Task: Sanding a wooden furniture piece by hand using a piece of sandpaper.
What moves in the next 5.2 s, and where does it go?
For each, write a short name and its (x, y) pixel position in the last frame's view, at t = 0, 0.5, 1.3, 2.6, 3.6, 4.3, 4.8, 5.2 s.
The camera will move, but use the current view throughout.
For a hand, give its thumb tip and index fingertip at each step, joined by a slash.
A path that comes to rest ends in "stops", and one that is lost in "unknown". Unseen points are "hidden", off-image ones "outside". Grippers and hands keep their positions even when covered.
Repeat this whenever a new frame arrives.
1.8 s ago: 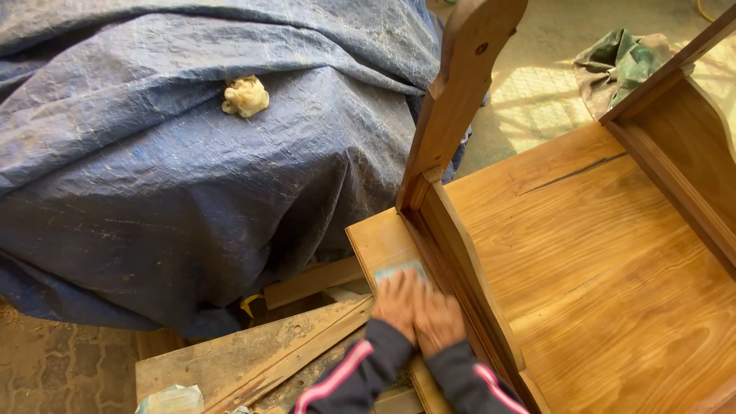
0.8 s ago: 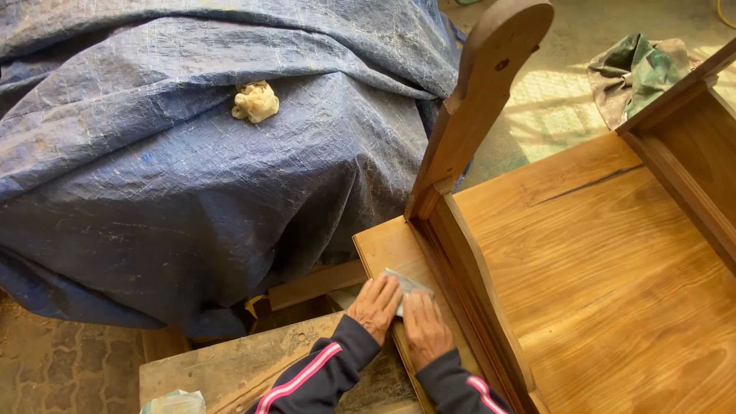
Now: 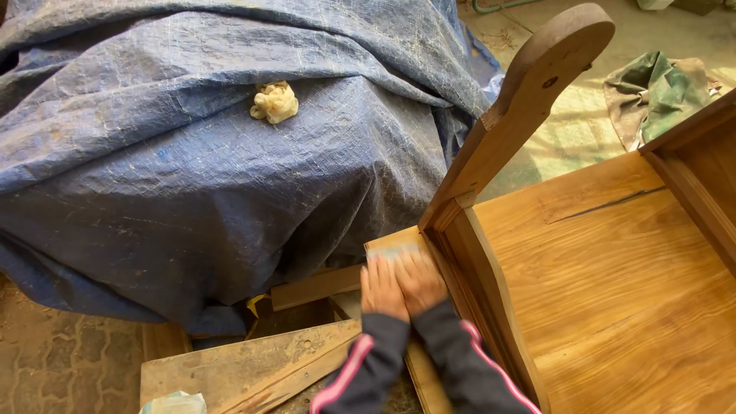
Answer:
folded gray-blue sandpaper: (394, 255) (407, 268) (468, 402) (480, 389) outside (463, 389) outside outside
left hand: (396, 290)/(388, 259) (404, 292)/(404, 265) outside/(459, 397) (452, 398)/(475, 382) outside outside/(453, 397) outside outside
right hand: (399, 280)/(399, 265) (411, 287)/(412, 275) outside/(475, 405) outside/(474, 395) outside outside/(458, 411) outside outside

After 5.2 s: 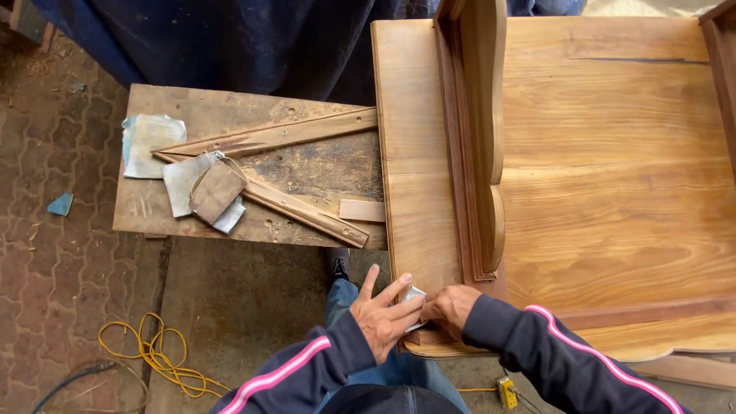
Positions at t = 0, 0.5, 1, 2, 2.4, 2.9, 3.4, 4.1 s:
folded gray-blue sandpaper: (413, 306) (409, 301) (382, 235) (400, 174) (384, 61) (386, 127) (383, 161) (384, 172)
left hand: (400, 328)/(416, 307) (394, 315)/(412, 295) (387, 264)/(392, 241) (375, 188)/(380, 163) (370, 86)/(379, 66) (369, 145)/(375, 120) (367, 186)/(367, 158) (375, 202)/(376, 176)
right hand: (441, 314)/(424, 312) (434, 305)/(420, 303) (407, 260)/(403, 256) (397, 201)/(390, 179) (399, 91)/(391, 84) (396, 159)/(389, 141) (381, 184)/(374, 160) (383, 190)/(373, 169)

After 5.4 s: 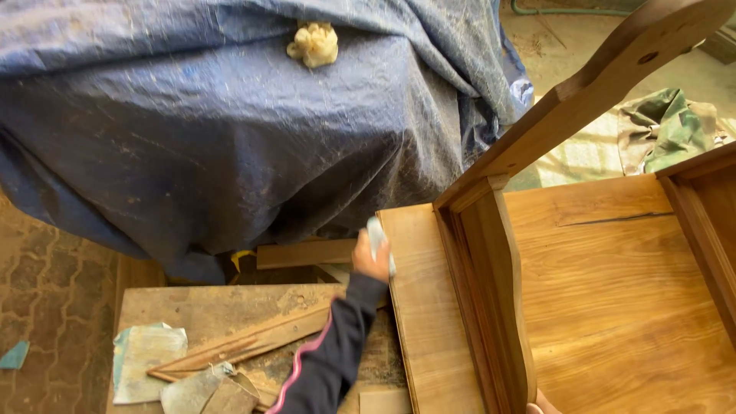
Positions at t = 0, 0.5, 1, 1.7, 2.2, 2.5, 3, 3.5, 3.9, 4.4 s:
folded gray-blue sandpaper: (379, 241) (398, 310) (408, 354) outside outside outside outside outside (409, 412) (399, 292)
left hand: (387, 244)/(378, 244) (407, 310)/(397, 308) (417, 360)/(402, 351) outside outside outside outside outside outside/(405, 403) (410, 310)/(398, 299)

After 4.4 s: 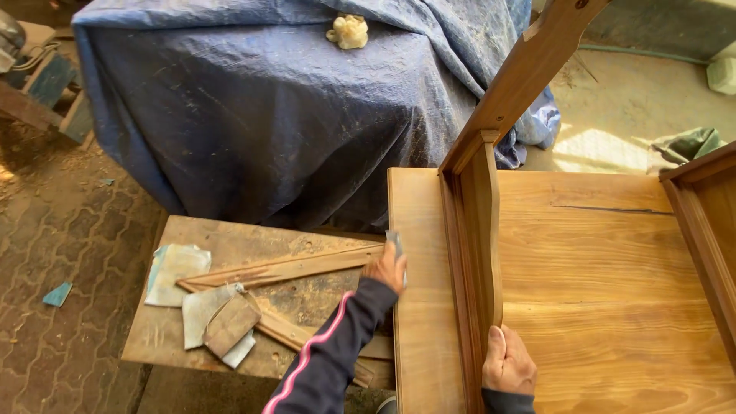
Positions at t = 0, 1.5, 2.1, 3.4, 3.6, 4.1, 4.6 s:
folded gray-blue sandpaper: (396, 252) (401, 304) (405, 313) (444, 378) (417, 262) (407, 227) (413, 261)
left hand: (405, 268)/(395, 259) (404, 292)/(398, 272) (410, 304)/(404, 301) (426, 372)/(442, 365) (412, 284)/(426, 274) (411, 261)/(414, 244) (414, 296)/(417, 261)
right hand: (498, 330)/(498, 329) (505, 322)/(504, 317) (500, 321)/(502, 313) (506, 318)/(506, 317) (505, 322)/(506, 322) (491, 321)/(494, 319) (485, 320)/(488, 321)

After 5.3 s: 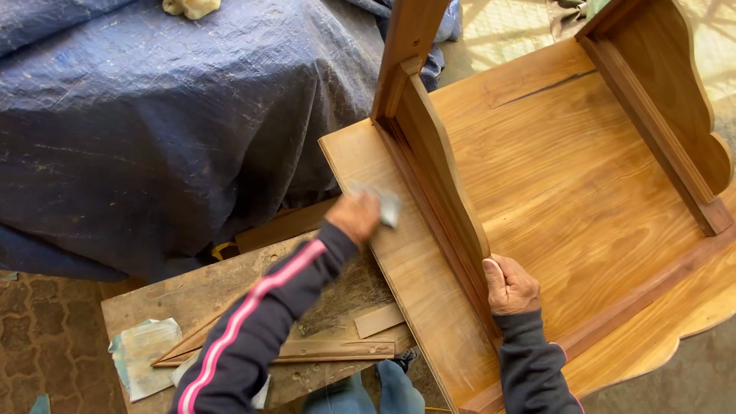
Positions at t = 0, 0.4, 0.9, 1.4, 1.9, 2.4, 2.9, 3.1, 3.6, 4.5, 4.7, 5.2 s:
folded gray-blue sandpaper: (377, 206) (450, 319) (395, 220) (374, 191) (395, 210) (397, 211) (404, 220) (440, 311) (438, 285) (470, 354) (470, 368) (472, 341)
left hand: (372, 221)/(377, 212) (433, 318)/(443, 315) (411, 246)/(416, 236) (382, 202)/(394, 189) (382, 209)/(405, 204) (396, 204)/(405, 188) (415, 228)/(416, 206) (438, 302)/(446, 284) (446, 293)/(446, 271) (472, 372)/(487, 371) (448, 359)/(474, 363) (472, 352)/(487, 336)
right hand: (489, 260)/(491, 257) (491, 257)/(493, 255) (491, 261)/(494, 258) (495, 265)/(498, 261) (496, 263)/(498, 261) (491, 261)/(494, 258) (491, 259)/(494, 256) (490, 255)/(492, 252) (492, 258)/(494, 258) (548, 358)/(551, 354) stops

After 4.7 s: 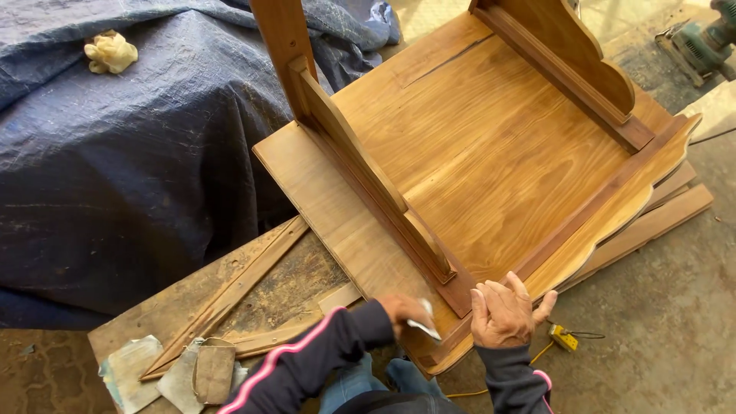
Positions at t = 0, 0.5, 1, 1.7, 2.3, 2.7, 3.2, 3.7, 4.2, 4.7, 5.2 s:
folded gray-blue sandpaper: (423, 321) (420, 296) (426, 308) (433, 315) (402, 301) (401, 294) (405, 297) (412, 301) (381, 327) (407, 305) (393, 327)
left hand: (403, 318)/(425, 316) (422, 306)/(433, 289) (426, 329)/(439, 309) (416, 330)/(432, 316) (354, 295)/(363, 259) (351, 291)/(358, 255) (350, 290)/(358, 255) (348, 291)/(357, 256) (349, 293)/(356, 257) (350, 290)/(358, 256) (366, 327)/(373, 278)
right hand: (475, 291)/(480, 287) (476, 287)/(481, 285) (480, 284)/(486, 282) (425, 347)/(445, 315) (379, 316)/(412, 298) (387, 305)/(408, 286) (400, 304)/(410, 290) (405, 314)/(404, 313) (384, 322)/(389, 327) (401, 319)/(401, 315) (401, 348)/(405, 328)

